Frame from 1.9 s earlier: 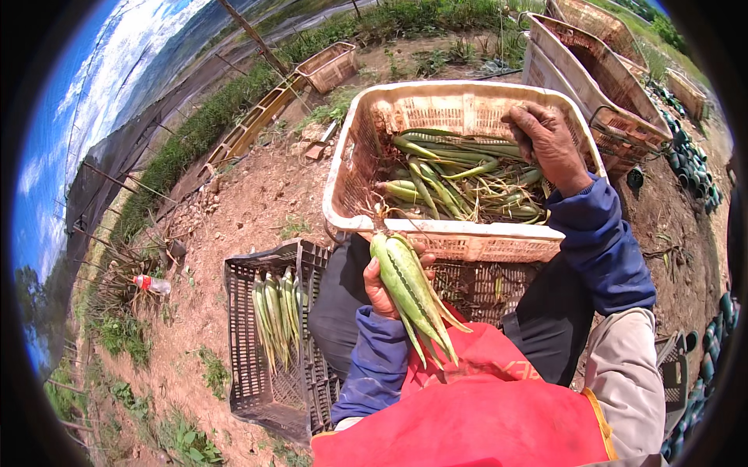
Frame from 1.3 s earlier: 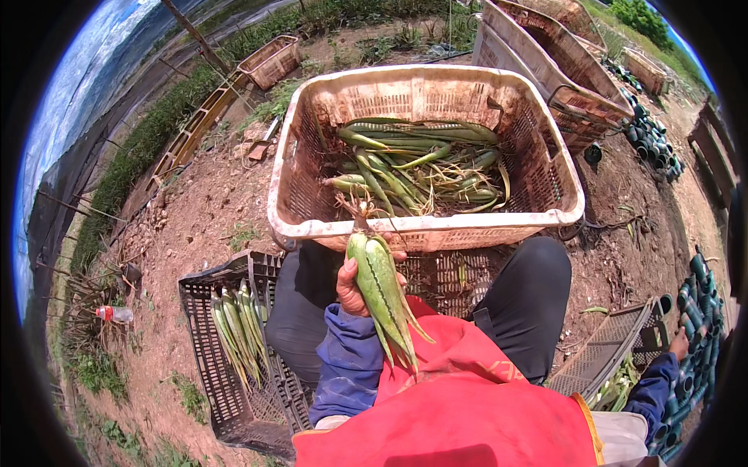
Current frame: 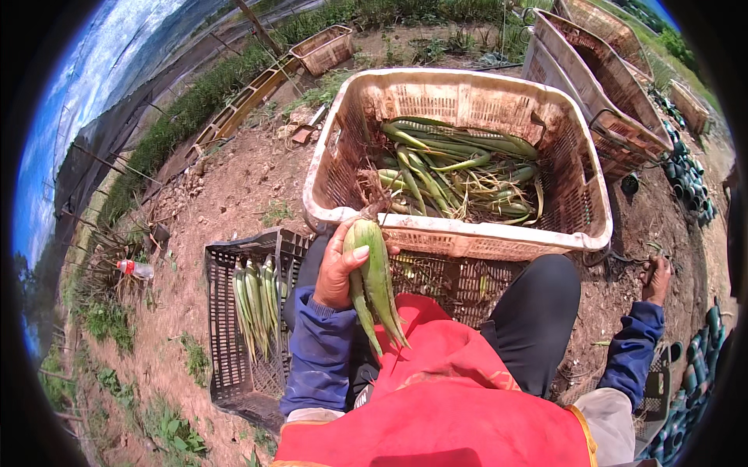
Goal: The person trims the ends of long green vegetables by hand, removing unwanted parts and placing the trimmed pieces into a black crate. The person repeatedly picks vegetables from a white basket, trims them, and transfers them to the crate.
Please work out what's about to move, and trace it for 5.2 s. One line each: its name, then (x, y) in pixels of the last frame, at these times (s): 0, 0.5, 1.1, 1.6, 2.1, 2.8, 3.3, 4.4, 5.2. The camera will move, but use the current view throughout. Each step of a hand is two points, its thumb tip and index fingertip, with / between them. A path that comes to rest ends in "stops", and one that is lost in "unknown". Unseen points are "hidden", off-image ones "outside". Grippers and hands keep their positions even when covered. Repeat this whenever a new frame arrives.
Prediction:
green aloe plant: (374, 274) (363, 293) (379, 288) (382, 285) (394, 263) (412, 266) (375, 284) (405, 294) (416, 307)
small curved knife: (644, 262) (408, 224) (400, 226) (429, 157) (409, 233) (425, 150) (428, 200) (382, 217) (489, 113)
left hand: (361, 249)/(369, 223) (351, 269)/(350, 227) (363, 259)/(377, 234) (395, 270)/(378, 238) (415, 274)/(399, 230) (426, 279)/(409, 236) (331, 252)/(363, 224) (355, 238)/(412, 227) (383, 283)/(422, 256)
right hand: (657, 255)/(656, 255) (443, 232)/(428, 217) (431, 232)/(421, 214) (439, 167)/(435, 154) (419, 251)/(410, 227) (440, 179)/(445, 180) (443, 233)/(450, 226) (416, 217)/(428, 208) (493, 128)/(503, 137)

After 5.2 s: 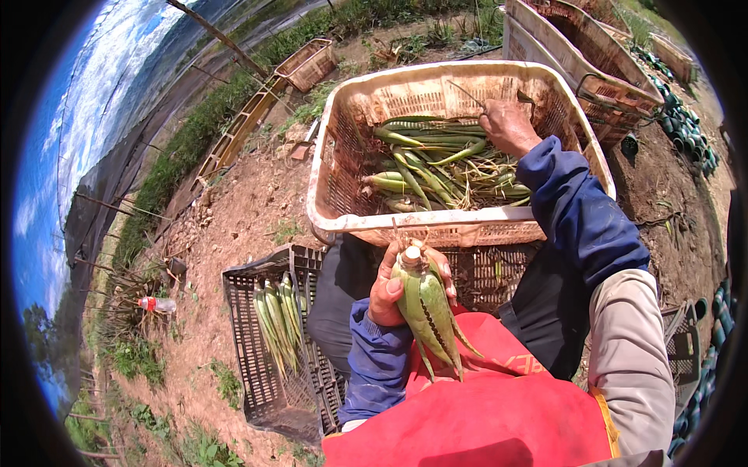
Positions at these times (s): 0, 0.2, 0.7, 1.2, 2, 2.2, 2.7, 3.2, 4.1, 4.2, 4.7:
green aloe plant: (425, 301) (412, 287) (393, 290) (397, 291) (411, 288) (417, 283) (419, 275) (414, 269) (398, 248) (397, 246) (404, 255)
small curved knife: (472, 99) (493, 76) (566, 79) hidden hidden hidden hidden hidden hidden hidden hidden
left hand: (390, 282)/(425, 250) (364, 253)/(404, 227) (337, 251)/(385, 236) (341, 260)/(391, 237) (343, 250)/(414, 223) (352, 247)/(421, 226) (376, 225)/(431, 225) (379, 237)/(392, 210) (414, 250)/(383, 214) (412, 250)/(381, 210) (380, 234)/(375, 209)
right hand: (479, 114)/(491, 120) (486, 105)/(493, 116) (556, 83)/(549, 81) (602, 326)/(599, 331) (378, 249)/(400, 227) (395, 244)/(407, 228) (417, 214)/(416, 220) (403, 223)/(405, 232) (403, 223)/(402, 217) (403, 222)/(400, 215) (392, 205)/(387, 193)

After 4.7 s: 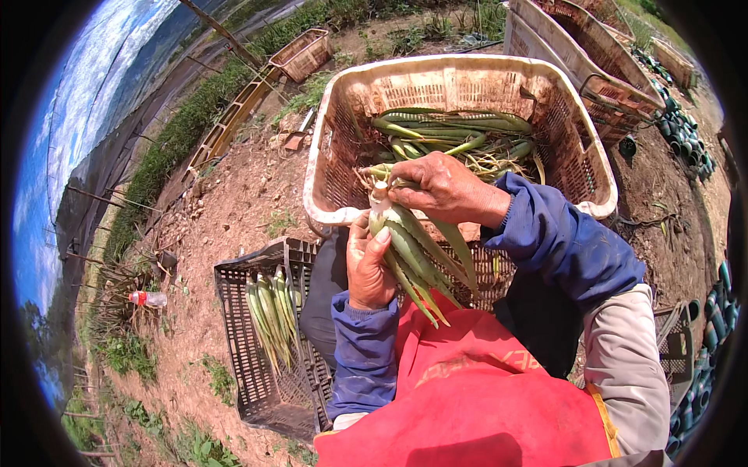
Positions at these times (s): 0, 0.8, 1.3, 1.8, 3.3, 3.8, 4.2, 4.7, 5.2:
green aloe plant: (407, 251) (419, 272) (426, 273) (420, 271) (385, 262) (386, 263) (238, 368) (250, 393) (260, 362)
loose aloe leaves: (453, 239) (488, 214) (483, 221) (479, 229) (505, 130) (514, 129) (526, 128) (537, 119) (668, 148)
left hand: (382, 229)/(376, 202) (390, 241)/(407, 213) (402, 236)/(401, 215) (402, 255)/(425, 231) (337, 244)/(364, 216) (343, 250)/(369, 218) (238, 331)/(257, 306) (254, 376)/(257, 372) (268, 375)/(273, 375)
right hand: (396, 199)/(390, 186) (416, 203)/(416, 201) (422, 217)/(425, 206) (415, 214)/(412, 203) (518, 81)/(519, 78) (526, 78)/(523, 77) (534, 78)/(525, 80) (551, 69)/(539, 70) (680, 125)/(672, 119)

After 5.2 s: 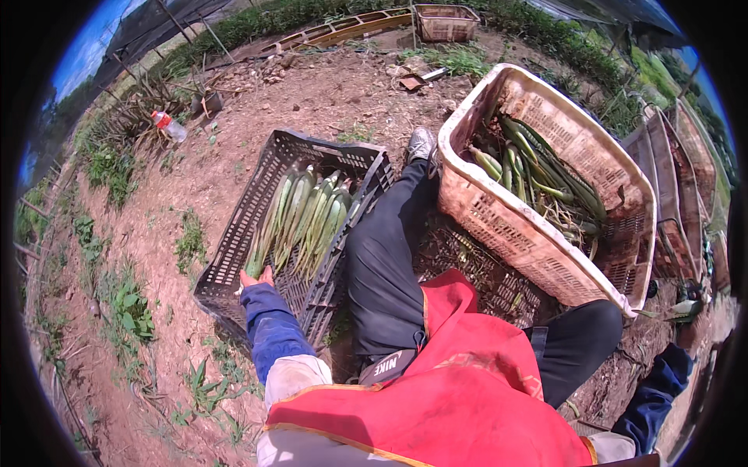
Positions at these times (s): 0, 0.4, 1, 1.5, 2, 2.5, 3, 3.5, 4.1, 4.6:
green aloe plant: (259, 248) (263, 266) stops
green aloe plant: hidden (516, 183) (516, 183) (507, 180) (514, 174) (551, 162) (601, 127) (507, 204) (483, 228) (516, 232)
left hand: (244, 265)/(245, 268) (241, 203)/(249, 198) (470, 261)/(468, 254) (460, 274)/(458, 262) (465, 275)/(464, 261) (470, 274)/(471, 257) (538, 133)/(535, 95) (494, 182)/(512, 151) (479, 187)/(494, 176) (489, 190)/(539, 196)
right hand: (703, 300)/(701, 292) (622, 465)/outside (619, 222)/(619, 216) (503, 180)/(517, 184) (512, 182)/(523, 166) (564, 170)/(561, 145) (609, 167)/(615, 110) (549, 255)/(538, 203) (567, 180)/(554, 174) (564, 182)/(552, 180)

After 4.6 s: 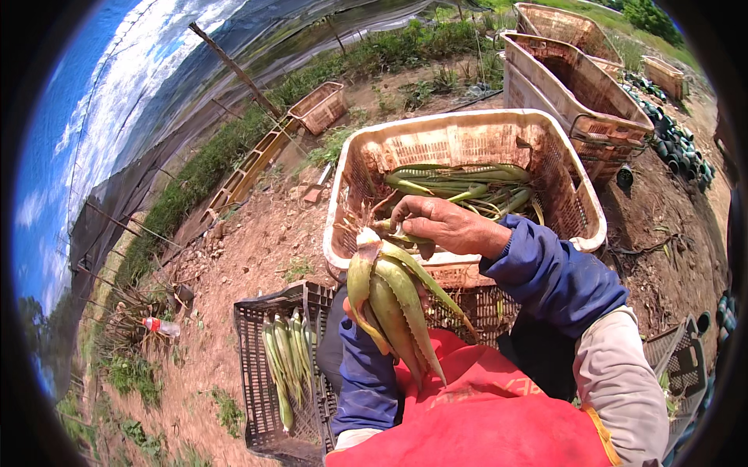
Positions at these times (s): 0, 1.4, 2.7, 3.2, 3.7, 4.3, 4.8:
green aloe plant: (392, 298) (420, 265) (424, 287) (423, 273) (424, 272) (427, 280) (401, 291)
loose aloe leaves: (409, 237) (470, 278) (462, 273) (490, 261) (429, 216) (452, 247) (495, 203)
left hand: (348, 286)/(396, 254) (433, 272)/(404, 241) (365, 285)/(398, 253) (403, 274)/(403, 248) (412, 274)/(404, 248) (387, 265)/(406, 246) (355, 275)/(387, 257)
right hand: (402, 228)/(398, 232) (424, 236)/(427, 225) (411, 249)/(412, 245) (416, 245)/(429, 229) (435, 243)/(433, 226) (416, 218)/(418, 213) (484, 149)/(483, 150)

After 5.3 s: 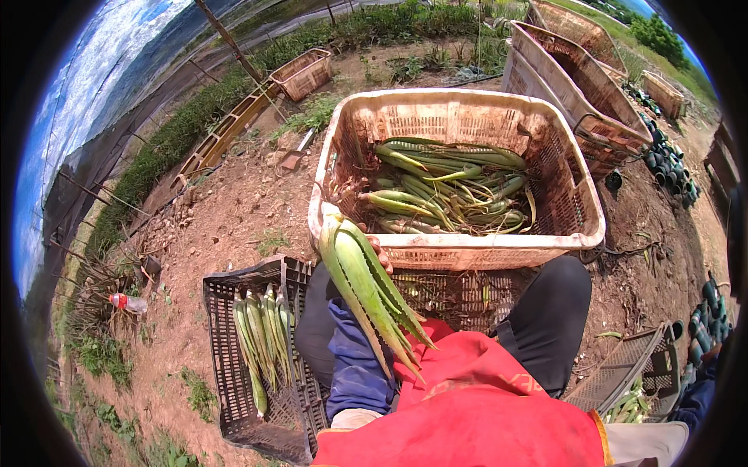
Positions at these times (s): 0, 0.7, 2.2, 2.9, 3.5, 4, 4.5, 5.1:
green aloe plant: (362, 280) (405, 289) (414, 271) (381, 281) (367, 260) (336, 293) (386, 279) (412, 277)
small curved knife: hidden hidden hidden hidden (579, 362) (554, 372) (611, 316) (448, 186)
left hand: (338, 256)/(359, 225) (386, 294)/(389, 235) (375, 271)/(420, 236) (340, 257)/(378, 229) (331, 245)/(360, 217) (287, 265)/(324, 234) (348, 248)/(390, 235) (354, 232)/(410, 207)
right hand: (705, 330)/(708, 332) (487, 253)/(480, 178) (418, 201)/(401, 174) (620, 190)/(617, 188) (678, 373)/(685, 377) (555, 360)/(563, 362) (596, 323)/(592, 324) (480, 206)/(476, 185)

